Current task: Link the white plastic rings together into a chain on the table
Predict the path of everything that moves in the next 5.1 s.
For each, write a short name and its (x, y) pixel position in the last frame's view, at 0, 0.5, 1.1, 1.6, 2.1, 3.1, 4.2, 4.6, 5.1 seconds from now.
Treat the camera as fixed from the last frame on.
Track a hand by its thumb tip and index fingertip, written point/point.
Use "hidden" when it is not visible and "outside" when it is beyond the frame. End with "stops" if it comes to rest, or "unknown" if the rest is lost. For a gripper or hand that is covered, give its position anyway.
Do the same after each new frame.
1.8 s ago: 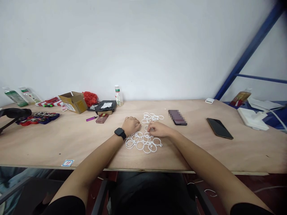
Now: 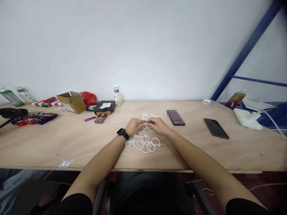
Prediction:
left hand: (147, 124)/(149, 122) (145, 122)/(146, 119) (138, 132)/(138, 132) (140, 124)/(142, 122) (145, 126)/(142, 127) (137, 129)/(136, 128) (143, 127)/(145, 124) (140, 128)/(143, 127) (143, 123)/(141, 127)

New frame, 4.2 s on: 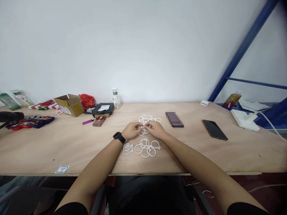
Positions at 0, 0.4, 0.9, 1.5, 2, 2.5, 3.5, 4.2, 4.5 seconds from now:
white plastic ring: (141, 132) (139, 133) (139, 137) (139, 137) (141, 131) (143, 131) (147, 128) hidden hidden
white plastic ring: hidden hidden hidden hidden hidden hidden (124, 138) (146, 127) (145, 127)
left hand: (142, 129)/(144, 127) (139, 130)/(141, 130) (142, 126)/(140, 130) (143, 126)/(144, 127) (140, 128)/(140, 129) (144, 128)/(144, 130) (130, 131)/(126, 131) (143, 125)/(143, 127) (143, 127)/(141, 129)
right hand: (146, 127)/(145, 127) (146, 127)/(145, 127) (144, 127)/(142, 125) (145, 126)/(143, 125) (144, 127)/(142, 125) (144, 127)/(144, 128) (149, 123)/(146, 121) (144, 125)/(140, 123) (145, 126)/(141, 126)

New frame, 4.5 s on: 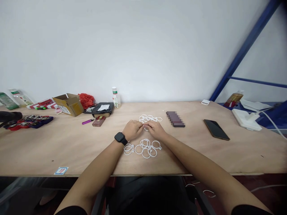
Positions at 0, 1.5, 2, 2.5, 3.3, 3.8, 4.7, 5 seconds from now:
white plastic ring: (139, 149) (139, 149) (139, 149) (139, 149) (140, 141) stops
left hand: (144, 126)/(142, 129) (142, 126)/(142, 126) (143, 125)/(142, 125) (144, 125)/(144, 126) (144, 131)/(144, 132) (145, 128)/(145, 131) (144, 125)/(145, 127) (144, 124)/(145, 123)

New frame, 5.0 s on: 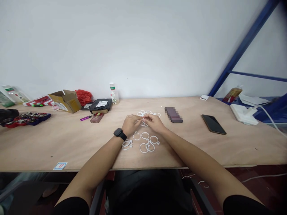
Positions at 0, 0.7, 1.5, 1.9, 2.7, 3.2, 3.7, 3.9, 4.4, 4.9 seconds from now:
white plastic ring: (154, 139) (154, 139) (154, 139) (154, 139) (154, 139) (154, 139) (154, 139) (152, 139) (145, 122) (145, 122)
white plastic ring: (137, 136) (141, 125) (144, 124) hidden hidden hidden hidden hidden hidden hidden
white plastic ring: (145, 136) (145, 136) (145, 136) (145, 136) (141, 121) (145, 123) hidden hidden hidden hidden
left hand: (142, 120)/(143, 119) (140, 123)/(140, 122) (143, 123)/(142, 124) (143, 137)/(148, 136) (142, 124)/(143, 119) (143, 122)/(145, 117) (159, 147)/(161, 143) (154, 140)/(156, 139) (145, 120)/(145, 119) (143, 118)/(144, 116)
right hand: (143, 119)/(142, 118) (141, 123)/(138, 122) (142, 122)/(142, 123) (151, 116)/(147, 113) (145, 120)/(142, 119) (146, 119)/(143, 119) (149, 117)/(147, 116) (149, 118)/(147, 118) (145, 120)/(143, 118) (144, 118)/(144, 118)

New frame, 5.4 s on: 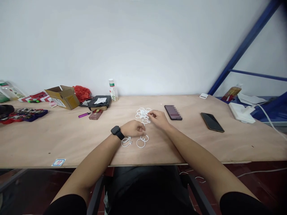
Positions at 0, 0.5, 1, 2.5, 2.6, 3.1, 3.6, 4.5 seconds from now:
white plastic ring: (145, 138) (143, 126) (141, 124) hidden hidden hidden hidden hidden
white plastic ring: (141, 143) (141, 143) (141, 143) (140, 135) (141, 129) (141, 124) (141, 124) hidden
white plastic ring: (126, 140) (126, 140) (126, 140) (126, 140) (126, 140) (126, 140) (126, 140) (135, 130)
left hand: (146, 135)/(144, 132) (143, 123)/(143, 124) (142, 118)/(140, 120) (142, 132)/(141, 132) (142, 126)/(142, 126) (143, 119)/(143, 121) (138, 114)/(139, 114) (140, 116)/(140, 118)
right hand: (149, 115)/(147, 115) (144, 119)/(143, 120) (143, 120)/(140, 115) (147, 117)/(145, 117) (145, 118)/(143, 119) (144, 118)/(141, 118) (145, 116)/(142, 115) (137, 132)/(137, 133)

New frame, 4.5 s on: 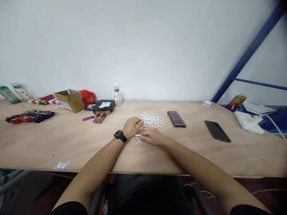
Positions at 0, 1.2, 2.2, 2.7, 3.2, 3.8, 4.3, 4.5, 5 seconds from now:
white plastic ring: (135, 140) (135, 140) (135, 140) (140, 131) (144, 130) hidden hidden hidden hidden
white plastic ring: (138, 136) (144, 128) (144, 130) hidden hidden hidden hidden hidden hidden
left hand: (143, 121)/(143, 124) (146, 124)/(146, 124) (142, 121)/(142, 122) (142, 120)/(142, 122) (146, 126)/(146, 122) (150, 136)/(146, 120) (149, 139)/(145, 118) (149, 138)/(144, 118) (147, 129)/(138, 115)
right hand: (140, 137)/(140, 138) (147, 123)/(146, 122) (146, 128)/(141, 129) (143, 130)/(140, 132) (148, 124)/(144, 123) (150, 114)/(150, 111) (144, 118)/(142, 115) (149, 125)/(148, 115) (146, 125)/(146, 114)

